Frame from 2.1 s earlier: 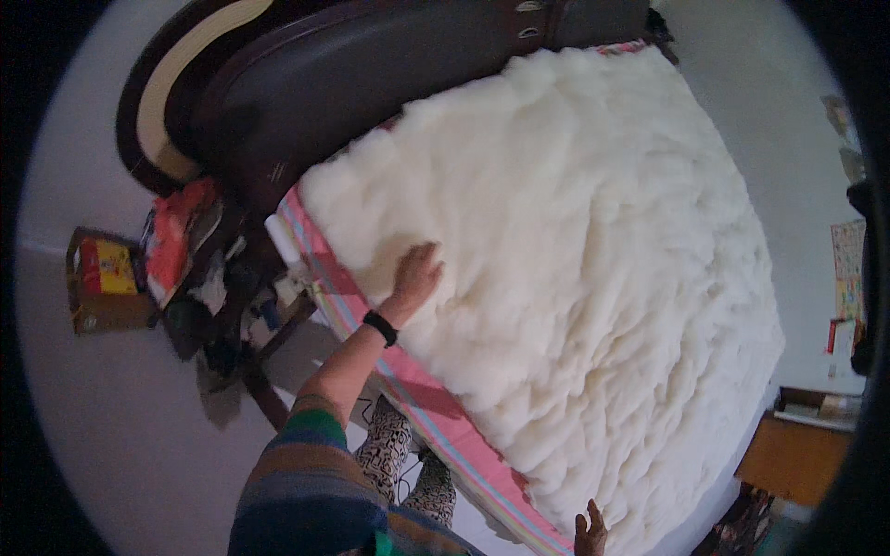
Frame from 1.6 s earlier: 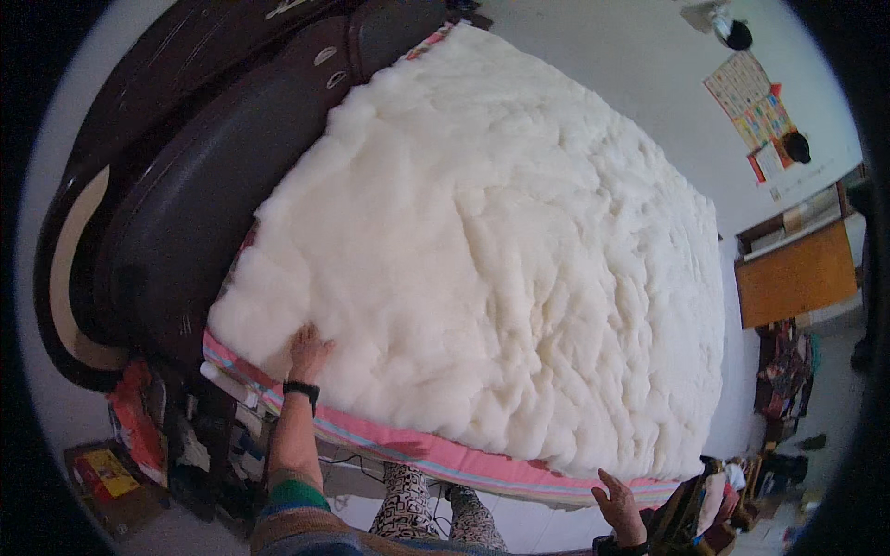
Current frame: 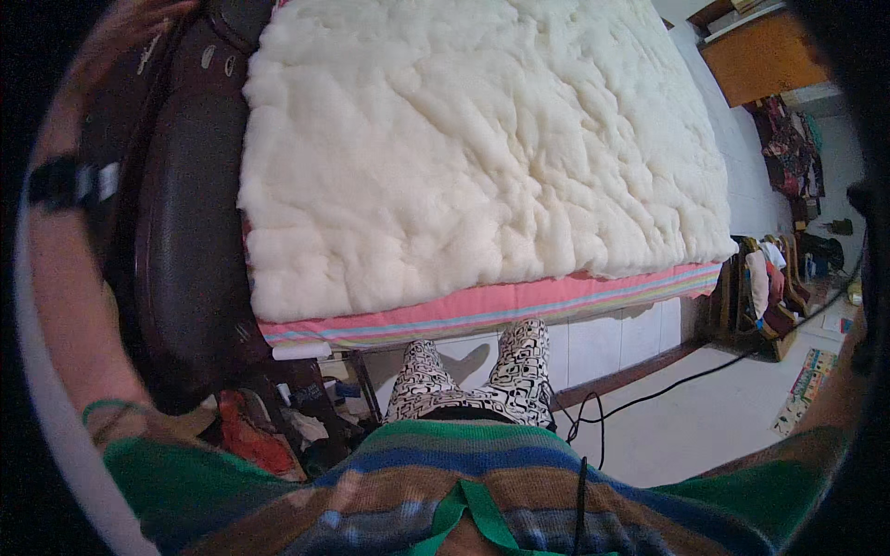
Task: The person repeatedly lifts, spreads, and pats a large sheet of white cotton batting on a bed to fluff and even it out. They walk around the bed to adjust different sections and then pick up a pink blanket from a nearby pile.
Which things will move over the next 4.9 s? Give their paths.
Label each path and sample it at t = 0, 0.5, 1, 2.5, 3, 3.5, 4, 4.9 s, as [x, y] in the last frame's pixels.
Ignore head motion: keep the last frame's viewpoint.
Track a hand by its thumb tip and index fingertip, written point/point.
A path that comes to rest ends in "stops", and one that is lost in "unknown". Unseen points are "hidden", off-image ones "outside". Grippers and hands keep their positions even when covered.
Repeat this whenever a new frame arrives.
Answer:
left hand: outside [364, 105]/[352, 102] [367, 126]/[350, 117] [361, 130]/[350, 123] [354, 138]/[342, 135] [361, 141]/[346, 135] [360, 119]/[349, 113] [433, 78]/[425, 63]
right hand: [757, 86]/[753, 83] outside [356, 39]/[355, 25] [294, 58]/[293, 52] [295, 71]/[290, 64] [400, 40]/[401, 35] [459, 31]/[465, 21] [505, 76]/[513, 65]

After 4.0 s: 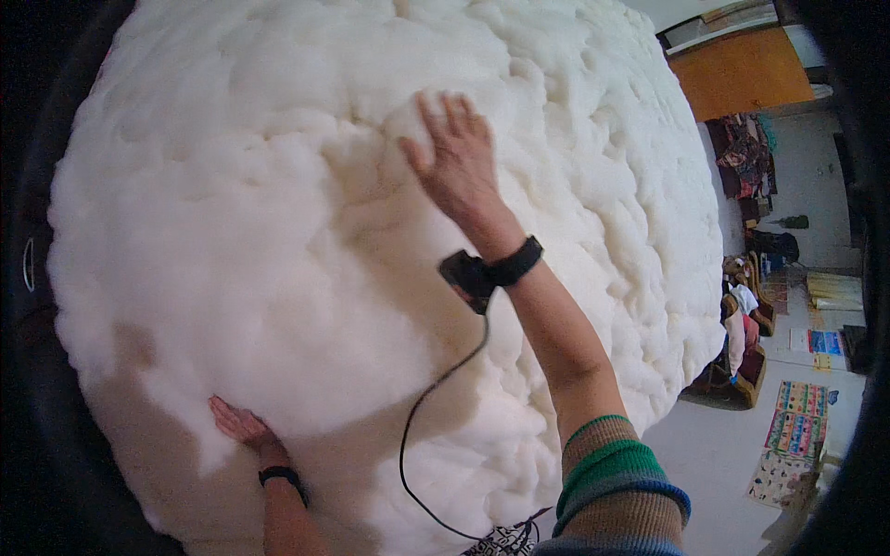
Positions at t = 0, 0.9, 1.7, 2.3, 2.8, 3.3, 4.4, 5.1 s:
left hand: [236, 407]/[212, 397] [357, 376]/[327, 352] [375, 316]/[358, 290] [348, 316]/[329, 299] [377, 316]/[349, 304] unknown
right hand: [409, 157]/[424, 119] [507, 246]/[526, 220] [544, 106]/[552, 77] [543, 91]/[544, 76] [589, 132]/[598, 122] [810, 236]/[808, 226] unknown

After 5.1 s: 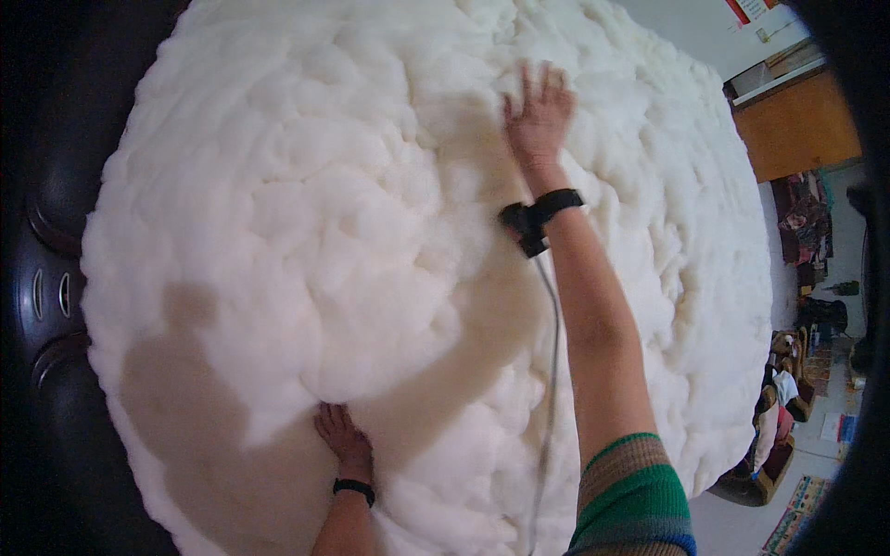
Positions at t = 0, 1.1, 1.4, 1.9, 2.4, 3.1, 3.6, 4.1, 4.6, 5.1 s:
left hand: [354, 428]/[338, 405] [380, 429]/[359, 413] [374, 430]/[362, 415] [391, 425]/[372, 411] [432, 455]/[417, 441] outside outside [618, 489]/[624, 475] [636, 522]/[646, 510] [631, 539]/[639, 528]
right hand: [501, 109]/[523, 76] [587, 332]/[603, 303] [652, 339]/[662, 316] [695, 375]/[695, 361] [645, 461]/[652, 439] outside outside [606, 543]/[618, 530] [662, 515]/[674, 504] [663, 517]/[672, 506]

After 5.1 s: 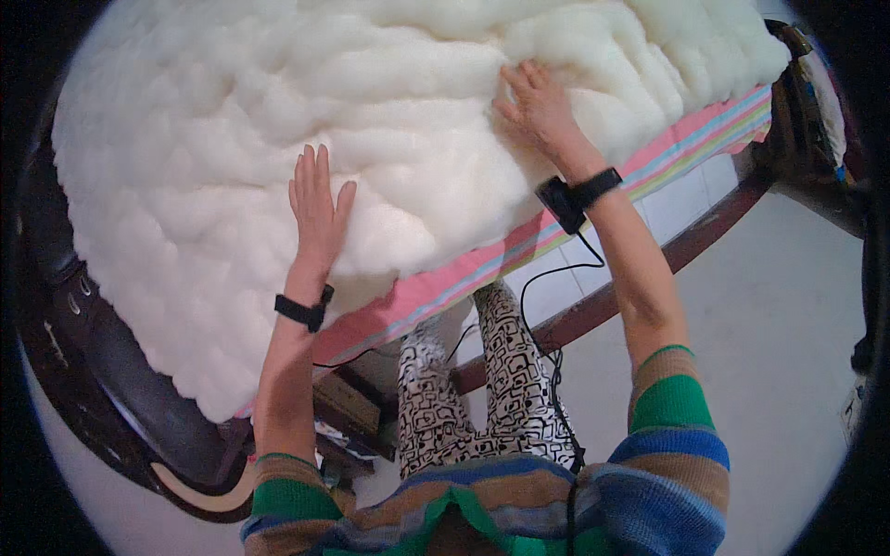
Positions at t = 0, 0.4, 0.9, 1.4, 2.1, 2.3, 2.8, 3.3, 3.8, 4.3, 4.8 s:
left hand: [357, 192]/[322, 154] [419, 259]/[394, 225] [601, 499]/[599, 485] unknown
right hand: [489, 109]/[496, 67] [477, 230]/[468, 194] [784, 410]/[794, 380] unknown

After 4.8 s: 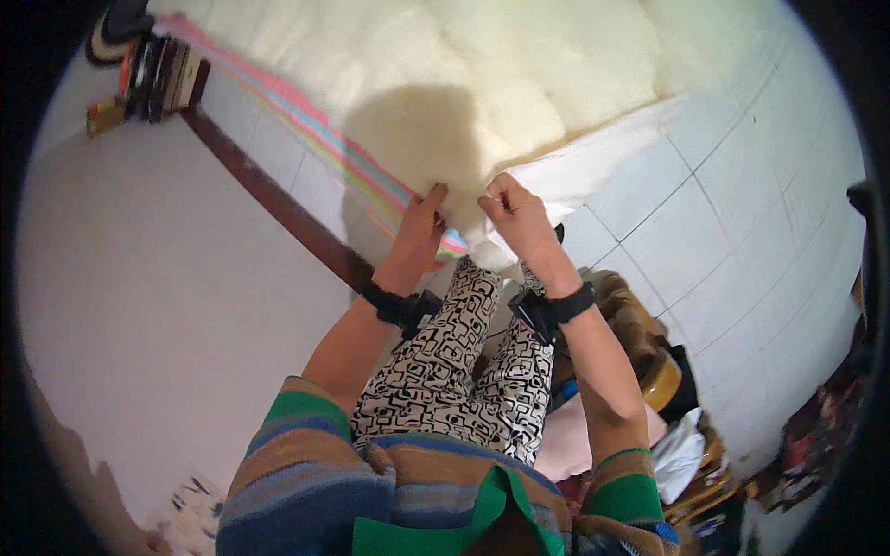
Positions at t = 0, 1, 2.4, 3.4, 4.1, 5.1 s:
white cotton batting: [473, 63] [284, 274] [342, 178] [415, 104] [443, 79] outside
thin white cloth liner: [577, 167] [365, 329] [362, 284] [437, 192] [545, 291] hidden
left hand: [446, 191]/[445, 181] [329, 318]/[328, 303] [360, 242]/[367, 230] [417, 249]/[421, 238] [453, 269]/[452, 261] [707, 43]/outside
right hand: [486, 195]/[497, 194] [332, 320]/[336, 320] [359, 282]/[361, 281] [362, 200]/[370, 199] [541, 323]/[548, 320] [775, 307]/[771, 303]

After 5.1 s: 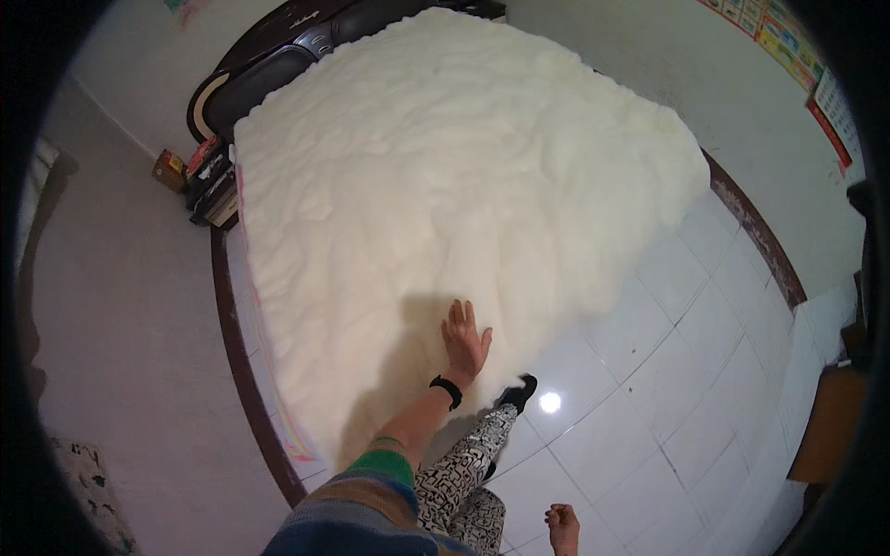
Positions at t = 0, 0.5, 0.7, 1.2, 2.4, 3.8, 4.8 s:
left hand: [485, 332]/[464, 305] [484, 272]/[468, 258] [525, 247]/[518, 227] [553, 236]/[546, 229] [810, 400]/[811, 394] unknown
right hand: [556, 505]/[556, 503] [610, 364]/[612, 362] [616, 362]/[617, 362] [676, 365]/[675, 364] [763, 520]/[759, 521] unknown

